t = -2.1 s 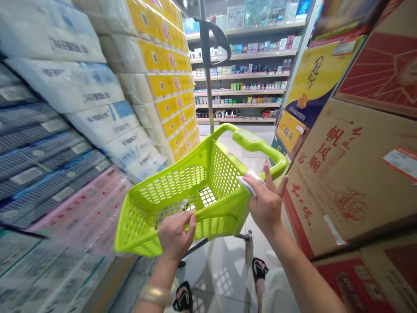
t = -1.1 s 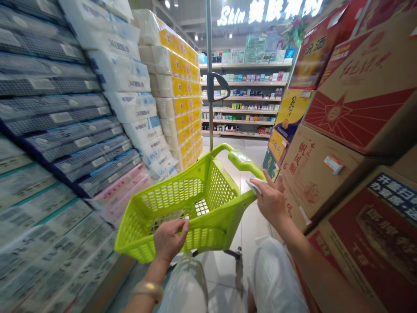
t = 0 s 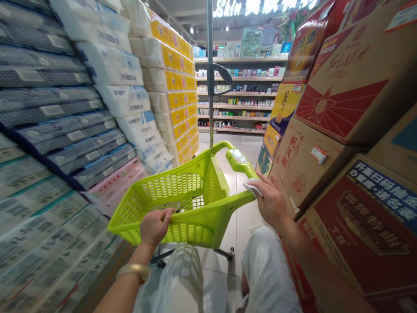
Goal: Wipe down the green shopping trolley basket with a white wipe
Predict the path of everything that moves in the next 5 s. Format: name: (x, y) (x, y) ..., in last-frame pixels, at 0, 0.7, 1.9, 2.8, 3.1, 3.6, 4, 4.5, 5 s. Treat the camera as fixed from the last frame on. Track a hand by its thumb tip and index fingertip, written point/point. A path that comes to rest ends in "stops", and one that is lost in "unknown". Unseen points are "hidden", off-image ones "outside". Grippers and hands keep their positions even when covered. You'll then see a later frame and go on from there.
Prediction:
green shopping trolley: (189, 198) (200, 198) (210, 197) (210, 196) (211, 195) (211, 195) (209, 189) (208, 188) (207, 187)
white wipe: (252, 187) (235, 232) (245, 224) (249, 221) (263, 202) (251, 201) (231, 197) (231, 182) (242, 182)
left hand: (170, 210)/(174, 212) (222, 219)/(228, 201) (211, 229)/(228, 230) (213, 233)/(226, 236) (213, 234)/(224, 239) (210, 232)/(218, 241) (242, 223)/(232, 211) (239, 213)/(225, 214) (231, 212)/(217, 216)
right hand: (253, 188)/(246, 187) (242, 234)/(225, 225) (247, 229)/(232, 224) (255, 229)/(244, 218) (264, 211)/(258, 201) (258, 207)/(245, 199) (240, 196)/(225, 196) (238, 181)/(228, 183) (247, 186)/(234, 182)

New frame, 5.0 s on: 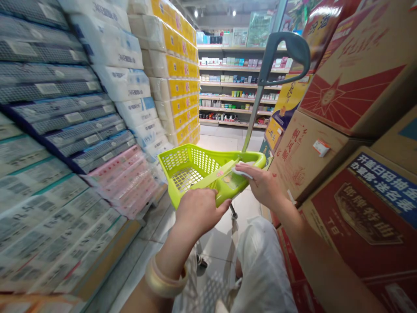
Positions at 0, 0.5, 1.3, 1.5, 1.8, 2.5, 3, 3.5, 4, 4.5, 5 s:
green shopping trolley: (205, 174) (205, 174) (204, 173) (203, 173) (204, 173) (202, 172) (201, 170) (203, 170) (201, 173) (207, 175) (212, 180)
white wipe: (241, 171) (252, 174) (234, 191) (250, 177) (227, 190) (218, 183) (222, 171) (248, 159) (239, 170) (241, 179) (242, 189)
left hand: (228, 199)/(214, 203) (224, 200)/(211, 201) (219, 204)/(207, 202) (219, 203)/(207, 201) (219, 203)/(208, 202) (216, 202)/(207, 200) (211, 198)/(200, 197) (203, 187)/(191, 193) (171, 169)/(170, 173) (215, 169)/(213, 170) (210, 175)/(209, 180)
right hand: (245, 175)/(233, 170) (252, 179)/(244, 170) (238, 198)/(230, 189) (249, 184)/(243, 173) (233, 197)/(221, 189) (225, 184)/(211, 180) (226, 173)/(215, 171) (249, 160)/(241, 158) (242, 172)/(234, 168) (247, 184)/(236, 176) (250, 195)/(236, 184)

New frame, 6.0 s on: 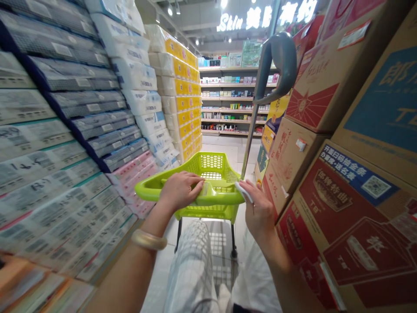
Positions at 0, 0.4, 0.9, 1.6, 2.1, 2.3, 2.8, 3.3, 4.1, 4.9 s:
white wipe: (243, 190) (226, 197) (225, 204) (255, 198) (235, 201) (227, 204) (241, 205) (249, 203) (243, 204) (212, 226)
left hand: (203, 182)/(205, 183) (200, 187)/(202, 188) (202, 192)/(204, 192) (206, 194)/(207, 192) (207, 193)/(207, 191) (206, 194)/(207, 192) (206, 193)/(207, 191) (205, 193)/(206, 191) (189, 187)/(193, 186) (217, 189)/(217, 198)
right hand: (246, 195)/(236, 184) (234, 203)/(219, 193) (234, 209)/(220, 199) (254, 201)/(248, 191) (241, 205)/(228, 195) (235, 208)/(220, 199) (244, 208)/(233, 200) (249, 206)/(241, 199) (243, 208)/(237, 202) (214, 225)/(199, 217)

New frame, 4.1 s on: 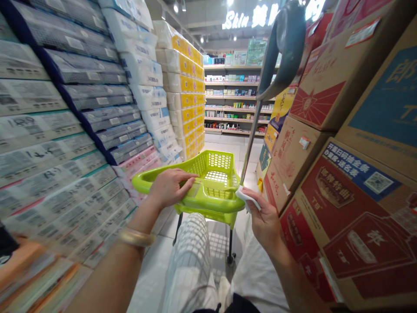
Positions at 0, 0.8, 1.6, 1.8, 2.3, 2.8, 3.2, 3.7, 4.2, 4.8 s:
green shopping trolley: (206, 184) (210, 182) stops
white wipe: (246, 197) (217, 215) (228, 200) (226, 190) (220, 194) (222, 191) (222, 191) (218, 195) (219, 191) (226, 189)
left hand: (194, 179)/(197, 178) (221, 181)/(221, 190) (215, 190)/(216, 193) (214, 191)/(215, 193) (215, 196)/(216, 193) (214, 196)/(213, 195) (215, 196)/(213, 195) (212, 193)/(213, 191) (210, 191)/(209, 193) (206, 190)/(205, 193)
right hand: (247, 200)/(240, 194) (219, 214)/(204, 206) (231, 203)/(222, 198) (228, 191)/(221, 187) (216, 205)/(216, 189) (222, 206)/(216, 208) (222, 206)/(216, 202) (217, 196)/(208, 188) (223, 196)/(213, 189) (226, 192)/(218, 186)

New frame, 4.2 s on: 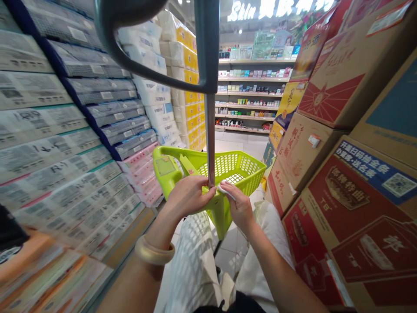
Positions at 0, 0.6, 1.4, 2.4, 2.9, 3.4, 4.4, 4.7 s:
green shopping trolley: (219, 180) (218, 181) (218, 180) (219, 172) (215, 170) (213, 168) stops
white wipe: (224, 189) (231, 187) (222, 188) (225, 171) (222, 172) (218, 171) (217, 171) (209, 172)
left hand: (216, 189)/(214, 191) (211, 187)/(210, 191) (209, 186)/(206, 190) (212, 169)/(201, 175) (201, 170)/(190, 177) (196, 166)/(184, 175) (188, 166)/(181, 166) (199, 181)/(205, 172)
right hand: (228, 194)/(218, 187) (231, 190)/(223, 184) (225, 192)/(216, 185) (225, 173)/(219, 169) (222, 172)/(215, 169) (219, 172)/(212, 168) (218, 172)/(212, 168) (210, 173)/(204, 170)

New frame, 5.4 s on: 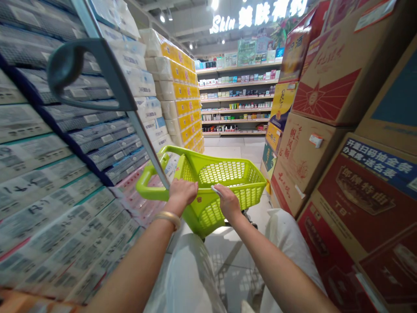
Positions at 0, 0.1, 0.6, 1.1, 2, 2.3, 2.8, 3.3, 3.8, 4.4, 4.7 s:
green shopping trolley: (212, 184) (212, 184) (210, 188) (211, 189) (218, 189) (217, 189) (214, 189) (212, 190) (209, 192) stops
white wipe: (216, 189) (218, 188) (214, 192) (216, 193) (215, 193) (225, 192) (224, 192) (223, 191) (232, 194) (241, 195) (244, 195)
left hand: (198, 183)/(191, 192) (199, 184)/(191, 193) (197, 189)/(191, 198) (199, 191)/(193, 199) (209, 198)/(204, 200) (209, 195)/(204, 199) (204, 192)/(198, 199) (197, 192)/(192, 199) (193, 193)/(187, 201) (190, 194)/(183, 203) (197, 195)/(193, 200)
right hand: (220, 193)/(211, 187) (223, 192)/(214, 187) (220, 197)/(210, 191) (223, 198)/(212, 192) (221, 198)/(211, 192) (228, 196)/(219, 190) (228, 196)/(218, 190) (227, 198)/(217, 191) (236, 200)/(225, 192) (249, 202)/(237, 193) (246, 201)/(237, 194)

